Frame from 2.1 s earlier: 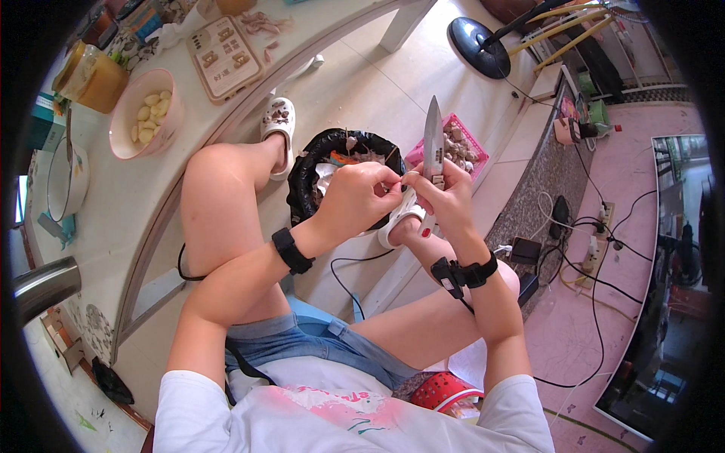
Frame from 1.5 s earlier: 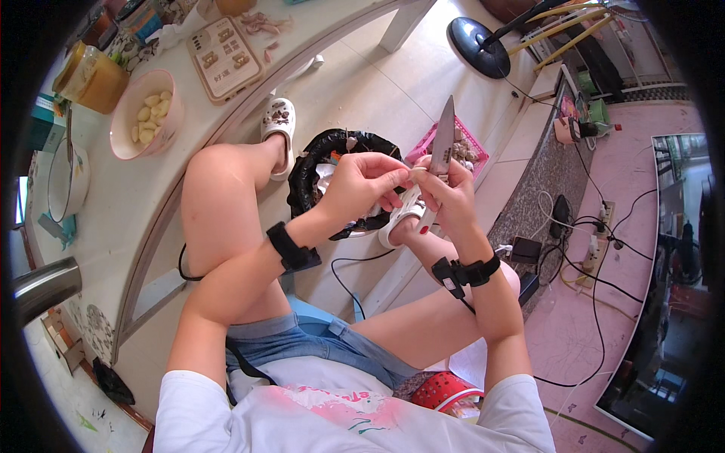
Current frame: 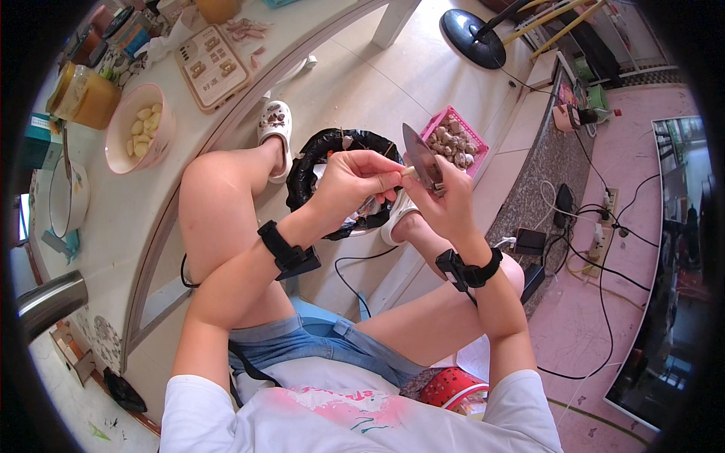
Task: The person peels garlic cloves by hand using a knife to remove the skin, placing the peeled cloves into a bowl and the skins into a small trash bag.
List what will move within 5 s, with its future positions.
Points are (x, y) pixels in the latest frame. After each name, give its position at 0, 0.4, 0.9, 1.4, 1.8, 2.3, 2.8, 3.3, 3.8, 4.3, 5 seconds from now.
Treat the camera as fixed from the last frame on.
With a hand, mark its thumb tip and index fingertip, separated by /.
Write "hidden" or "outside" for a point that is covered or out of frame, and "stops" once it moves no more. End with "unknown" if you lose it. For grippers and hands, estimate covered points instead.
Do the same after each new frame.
paring knife with white handle: (429, 177) (426, 177) (441, 162) (438, 167) (435, 167) (443, 160) (441, 159) (441, 164) (427, 173) (424, 174) (431, 160)
left hand: (398, 177)/(403, 172) (397, 177)/(400, 174) (402, 179)/(405, 173) (399, 177)/(400, 171) (399, 182)/(394, 174) (397, 173)/(399, 158) (394, 174)/(398, 169) (390, 162)/(396, 162) (388, 167)/(392, 169) (387, 169)/(389, 171) (383, 159)/(392, 161)
right hand: (405, 177)/(418, 171) (404, 181)/(411, 173) (423, 168)/(415, 166) (410, 173)/(409, 166) (410, 173)/(410, 167) (420, 165)/(416, 163) (417, 166)/(413, 164) (416, 169)/(415, 164) (412, 172)/(414, 166) (410, 175)/(413, 168) (413, 167)/(411, 162)

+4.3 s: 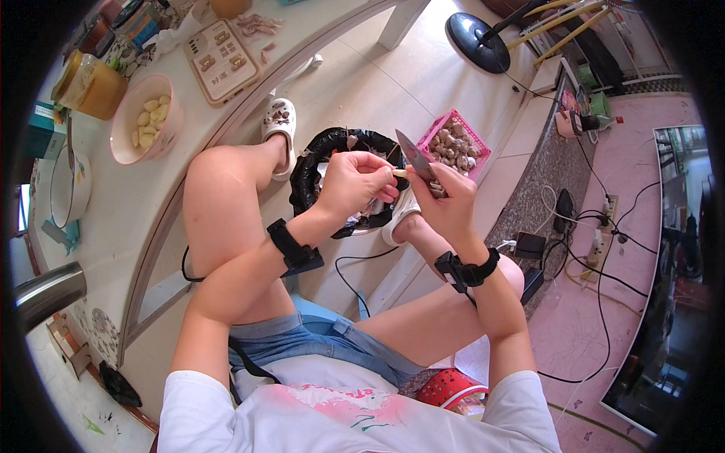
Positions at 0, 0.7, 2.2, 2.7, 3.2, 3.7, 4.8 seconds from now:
paring knife with white handle: (428, 174) (436, 161) (432, 165) (432, 161) (425, 167) (428, 161) (499, 162)
left hand: (391, 169)/(393, 171) (389, 158)/(397, 161) (398, 169)/(406, 174) (384, 174)/(391, 178) (404, 178)/(406, 178) (259, 67)/(278, 77) (387, 112)/(398, 131)
right hand: (414, 175)/(418, 169) (418, 167)/(416, 162) (416, 170)/(409, 166) (416, 162)/(411, 159) (406, 170)/(406, 168) (416, 154)/(411, 158) (510, 158)/(504, 152)

